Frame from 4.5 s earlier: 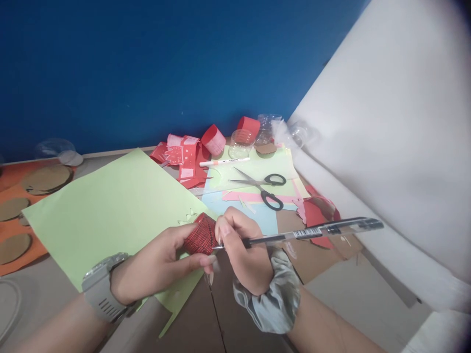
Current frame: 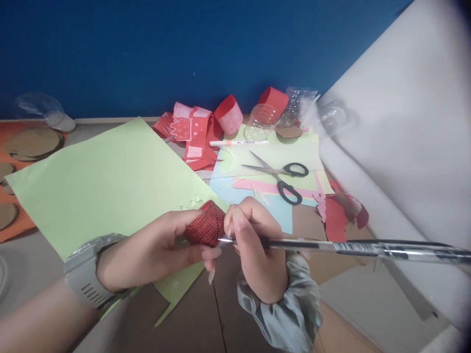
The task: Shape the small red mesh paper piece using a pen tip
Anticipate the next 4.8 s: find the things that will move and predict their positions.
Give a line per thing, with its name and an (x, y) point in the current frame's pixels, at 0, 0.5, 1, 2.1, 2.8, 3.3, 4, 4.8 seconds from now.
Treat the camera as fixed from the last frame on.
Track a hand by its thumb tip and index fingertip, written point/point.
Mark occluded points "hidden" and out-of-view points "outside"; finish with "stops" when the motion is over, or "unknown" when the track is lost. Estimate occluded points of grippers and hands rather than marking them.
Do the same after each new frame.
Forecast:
black and clear pen: (344, 248) (354, 269) (361, 247) (356, 249) (360, 253) (355, 249) (347, 244) (341, 243)
left hand: (220, 249)/(216, 260) (221, 255)/(221, 257) (223, 260)/(219, 261) (225, 259)/(216, 262) (223, 259)/(217, 262) (223, 257)/(217, 260) (223, 256)/(216, 260) (219, 254)/(215, 260)
right hand: (235, 211)/(236, 240) (245, 220)/(244, 250) (241, 217)/(242, 245) (236, 217)/(240, 245) (236, 218)/(240, 248) (234, 217)/(239, 247) (233, 217)/(239, 244) (230, 215)/(236, 243)

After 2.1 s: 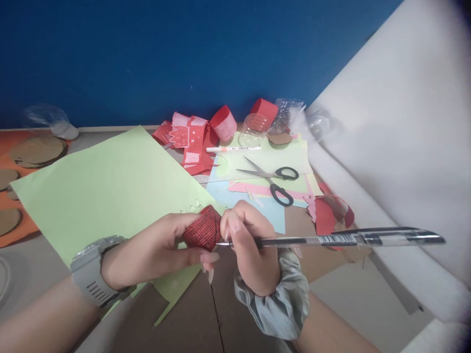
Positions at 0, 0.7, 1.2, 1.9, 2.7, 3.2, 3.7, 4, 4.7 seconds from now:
red crosshatched paper ring: (204, 228) (204, 228) (204, 228) (203, 228) (203, 228) (206, 227) (207, 212) (203, 204) (200, 203)
black and clear pen: (331, 239) (333, 241) (330, 239) (324, 235) (321, 235) (320, 230) (328, 244) (300, 256) (305, 251)
left hand: (220, 255)/(212, 259) (218, 255)/(213, 259) (218, 254)/(213, 257) (219, 252)/(212, 257) (215, 251)/(211, 257) (218, 251)/(215, 255) (214, 228)/(220, 236) (212, 224)/(215, 231) (210, 216)/(222, 216)
right hand: (230, 216)/(234, 241) (229, 216)/(234, 243) (227, 215)/(233, 243) (227, 215)/(233, 240) (224, 214)/(231, 240) (236, 206)/(238, 233) (271, 194)/(250, 213) (231, 193)/(228, 205) (238, 189)/(234, 208)

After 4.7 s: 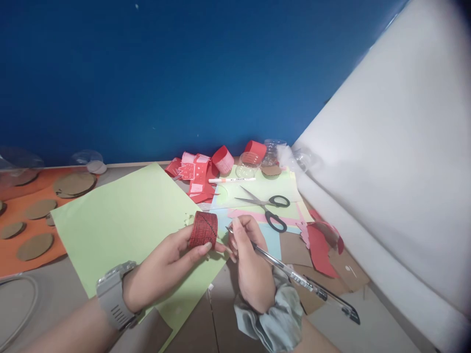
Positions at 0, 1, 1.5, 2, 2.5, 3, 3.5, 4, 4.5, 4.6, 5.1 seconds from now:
red crosshatched paper ring: (204, 229) (198, 222) (196, 227) (188, 217) (195, 218) (195, 216) (192, 219) (203, 232) (198, 245) (198, 244) (209, 241)
black and clear pen: (292, 274) (289, 310) (288, 277) (288, 249) (242, 243) (259, 239) (264, 239) (269, 239) (250, 215) (249, 215) (246, 219)
left hand: (212, 241)/(222, 242) (201, 237)/(214, 220) (179, 218)/(212, 229) (168, 209)/(205, 211) (196, 216)/(209, 225) (203, 225)/(213, 220) (200, 224)/(205, 233) (207, 236)/(204, 252) (212, 251)/(205, 235) (210, 249)/(204, 232) (215, 248)/(204, 233)
right hand: (235, 218)/(233, 234) (228, 249)/(206, 262) unknown

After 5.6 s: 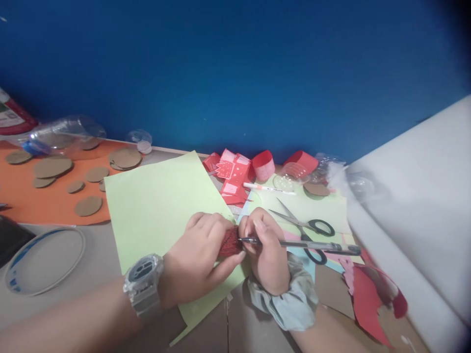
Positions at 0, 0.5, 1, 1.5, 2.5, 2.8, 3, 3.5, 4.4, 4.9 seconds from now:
black and clear pen: (300, 245) (314, 245) (318, 248) (322, 247) (321, 248) (322, 248) (321, 246) (319, 247) (321, 244) (322, 244)
left hand: (238, 250)/(236, 239) (233, 238)/(234, 247) (234, 234)/(234, 252) (235, 235)/(231, 253) (235, 234)/(231, 253) (235, 234)/(229, 253) (234, 235)/(227, 254) (234, 235)/(227, 254) (234, 234)/(231, 252) (234, 235)/(230, 253)

